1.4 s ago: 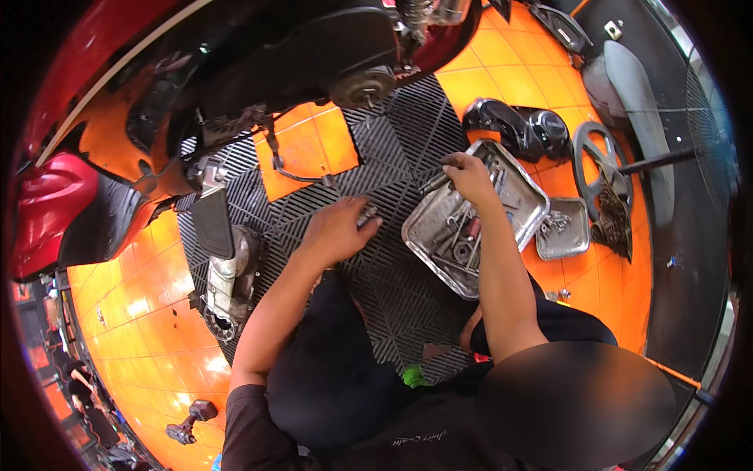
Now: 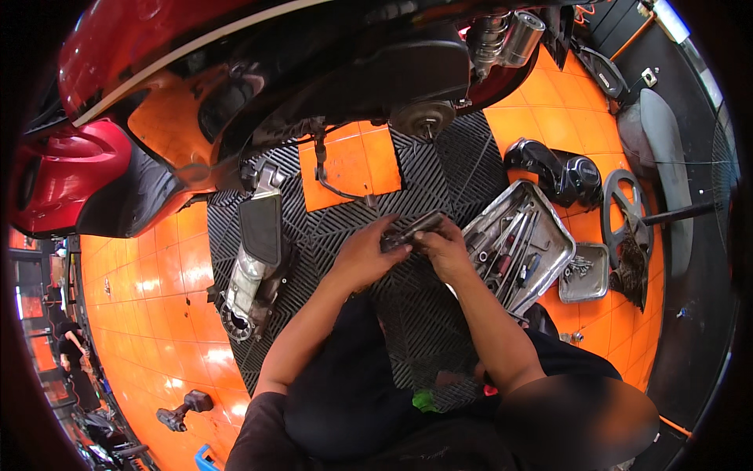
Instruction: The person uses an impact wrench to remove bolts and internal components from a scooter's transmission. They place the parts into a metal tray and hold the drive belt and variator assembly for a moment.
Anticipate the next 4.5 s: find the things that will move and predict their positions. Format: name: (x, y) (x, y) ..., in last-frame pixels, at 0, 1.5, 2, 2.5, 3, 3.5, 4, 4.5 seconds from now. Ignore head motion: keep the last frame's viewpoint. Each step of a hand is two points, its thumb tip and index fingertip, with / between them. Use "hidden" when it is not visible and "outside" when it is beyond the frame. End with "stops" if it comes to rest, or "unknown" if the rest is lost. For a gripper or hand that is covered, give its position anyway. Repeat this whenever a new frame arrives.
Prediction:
yellow and black impact wrench: (394, 239) (310, 200) (303, 200) (305, 199) (300, 202) (354, 273) (394, 252) (399, 262)
long steel socket: (424, 224) (296, 147) hidden hidden hidden (343, 210) (420, 221) (488, 242)
left hand: (407, 252)/(394, 213) (291, 152)/(314, 155) (285, 149)/(308, 147) (286, 145)/(314, 142) (281, 130)/(306, 133) (331, 199)/(356, 209) (394, 271)/(380, 251) (390, 275)/(390, 249)
right hand: (417, 233)/(417, 224) (307, 217)/(314, 187) (302, 217)/(306, 192) (304, 216)/(311, 192) (304, 221)/(315, 199) (367, 282)/(359, 250) (404, 214)/(408, 227) (572, 282)/(570, 287)

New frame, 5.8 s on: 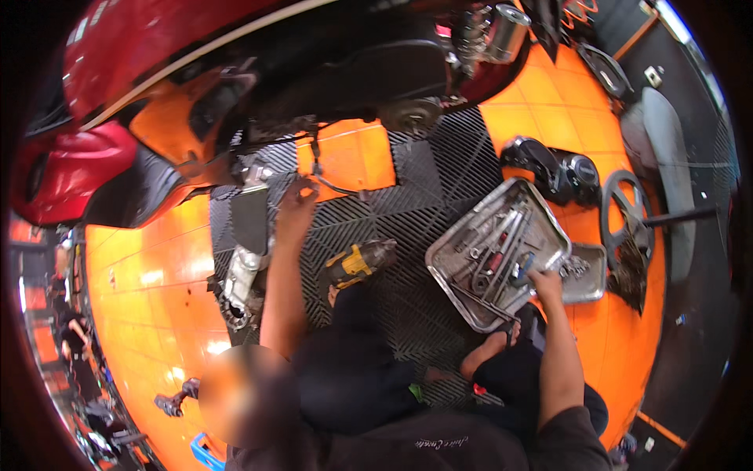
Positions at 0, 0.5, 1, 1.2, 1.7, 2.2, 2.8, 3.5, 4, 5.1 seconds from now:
finned silver variator plate: (288, 324) (288, 324) (288, 324) (288, 324) (288, 324) (288, 324) (288, 324) (288, 324) (288, 324) (287, 269)
left hand: (325, 187)/(320, 179) (302, 134)/(284, 123) (299, 150)/(292, 139) (315, 189)/(312, 174) (310, 263)/(302, 260) (316, 268)/(303, 261) (315, 267)/(300, 258) (288, 117)/(303, 109) (288, 118)/(306, 114) (280, 264)/(283, 260)
right hand: (536, 278)/(539, 281) (400, 200)/(411, 183) (314, 121)/(311, 119) (320, 173)/(323, 164) (307, 106)/(310, 105) (314, 102)/(310, 101) (312, 93)/(303, 102) (299, 96)/(293, 102) (313, 124)/(307, 126) (463, 225)/(458, 227)

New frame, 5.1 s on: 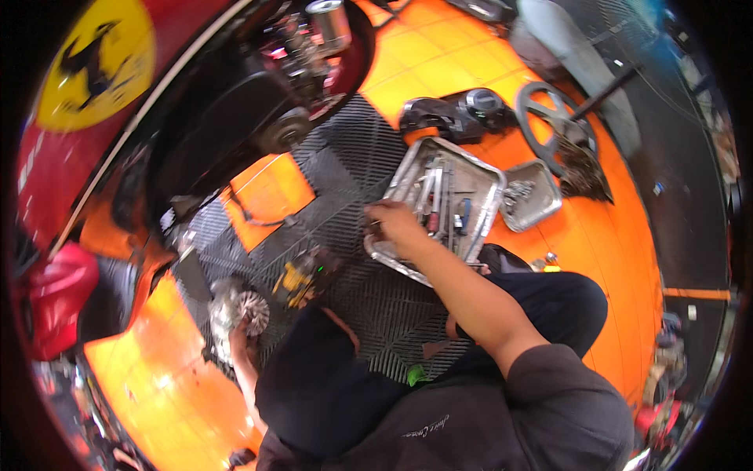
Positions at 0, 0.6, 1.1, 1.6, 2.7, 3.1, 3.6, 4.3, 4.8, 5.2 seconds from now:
black drive belt: hidden hidden hidden hidden hidden (252, 182) (288, 169) (227, 282) (195, 359) (195, 388)
finned silver variator plate: (251, 313) (228, 397) (367, 339) (192, 381) (297, 335) stops
round clutch pulley assembly: (285, 130) (285, 130) (285, 130) (285, 130) (293, 135) (290, 152) (326, 198) (324, 214) stops
small metal washer: hidden (229, 353) (355, 271) hidden hidden hidden hidden hidden hidden hidden
left hand: (249, 314)/(252, 309) (221, 343)/(217, 329) (332, 279)/(316, 268) (216, 369)/(216, 356) (238, 252)/(233, 247) (218, 190)/(216, 186) (281, 198)/(273, 204) (217, 331)/(226, 330) (197, 417)/(199, 408) outside/(151, 455)
right hand: (370, 208)/(369, 211) (243, 363)/(240, 321) (372, 273)/(360, 268) (513, 210)/(513, 210) (311, 102)/(308, 123) (308, 126)/(310, 135) (325, 206)/(349, 161) (338, 197)/(359, 181) (303, 282)/(302, 247) (338, 367)/(323, 301)

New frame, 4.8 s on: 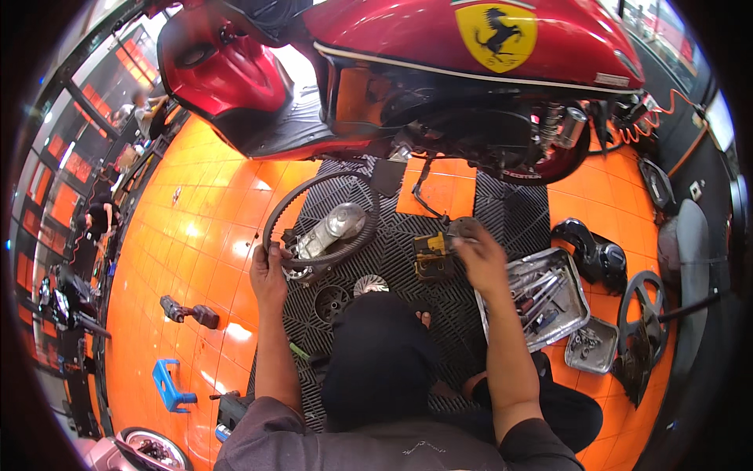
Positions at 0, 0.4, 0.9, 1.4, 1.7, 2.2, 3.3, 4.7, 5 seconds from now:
black drive belt: (321, 219) (339, 188) (479, 231) (494, 260) (471, 277) (481, 280) (451, 231) (471, 250) (484, 259)
left hand: (268, 249)/(274, 247) (232, 213)/(256, 201) (412, 226)/(410, 225) (453, 257)/(443, 257) (460, 280)/(456, 279) (457, 288)/(448, 286) (395, 222)/(397, 216) (401, 192)/(407, 210) (447, 235)/(460, 251)
right hand: (455, 244)/(464, 229) (459, 289)/(471, 257) (571, 296)/(576, 269) (555, 302)/(565, 274) (508, 300)/(511, 285) (538, 291)/(530, 289) (509, 306)/(516, 280) (492, 330)/(501, 335) (508, 323)/(514, 326)

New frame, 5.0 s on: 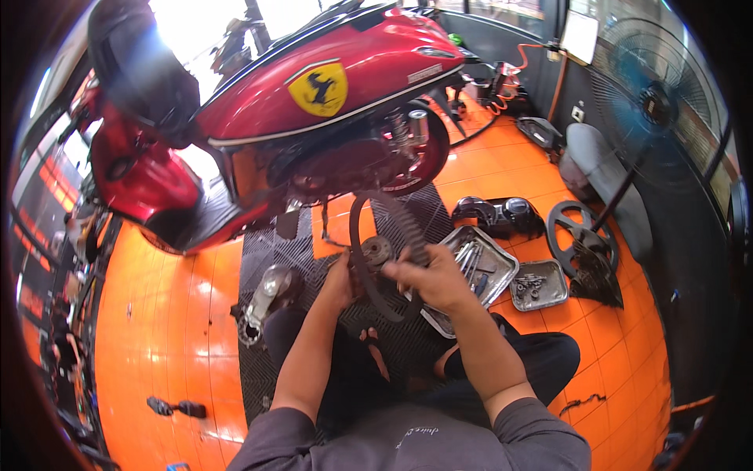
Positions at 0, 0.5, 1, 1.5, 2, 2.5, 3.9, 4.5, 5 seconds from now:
black drive belt: (387, 253) (411, 258) (415, 267) (267, 258) (202, 334) (224, 347) stops
left hand: (348, 245)/(365, 254) (411, 279)/(397, 223) (435, 292)/(409, 250) (259, 269)/(211, 246) (214, 329)/(198, 303) (311, 370)/(294, 357) (328, 335)/(322, 331) (325, 376)/(320, 374) (244, 321)/(244, 315)
right hand: (389, 267)/(399, 269) (401, 298)/(403, 296) (415, 296)/(418, 285) (442, 272)/(448, 254) (412, 300)/(419, 287) (417, 318)/(421, 307) (422, 351)/(438, 333) (457, 313)/(468, 317) (396, 287)/(399, 289)

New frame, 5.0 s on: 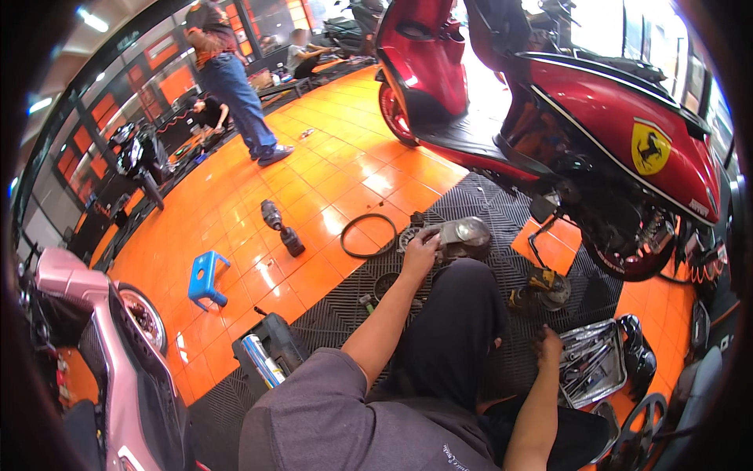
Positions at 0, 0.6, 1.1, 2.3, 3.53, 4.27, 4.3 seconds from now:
yellow and black impact wrench: (535, 288) (535, 288) (535, 288) (597, 365) stops
round clutch pulley assembly: (557, 291) (557, 291) (557, 291) (562, 295) (558, 304) (521, 293) (521, 293)
left hand: (438, 237)/(439, 232) (543, 275)/(540, 250) (554, 241)/(543, 238) (540, 300)/(564, 288) (537, 313)/(543, 284) (542, 204)/(539, 209) (546, 200)/(544, 205)
right hand: (544, 326)/(542, 330) (500, 334)/(504, 339) (507, 332)/(514, 338) (585, 379)/(595, 383) (543, 316)/(542, 311) (549, 258)/(552, 258) (553, 247)/(556, 247)

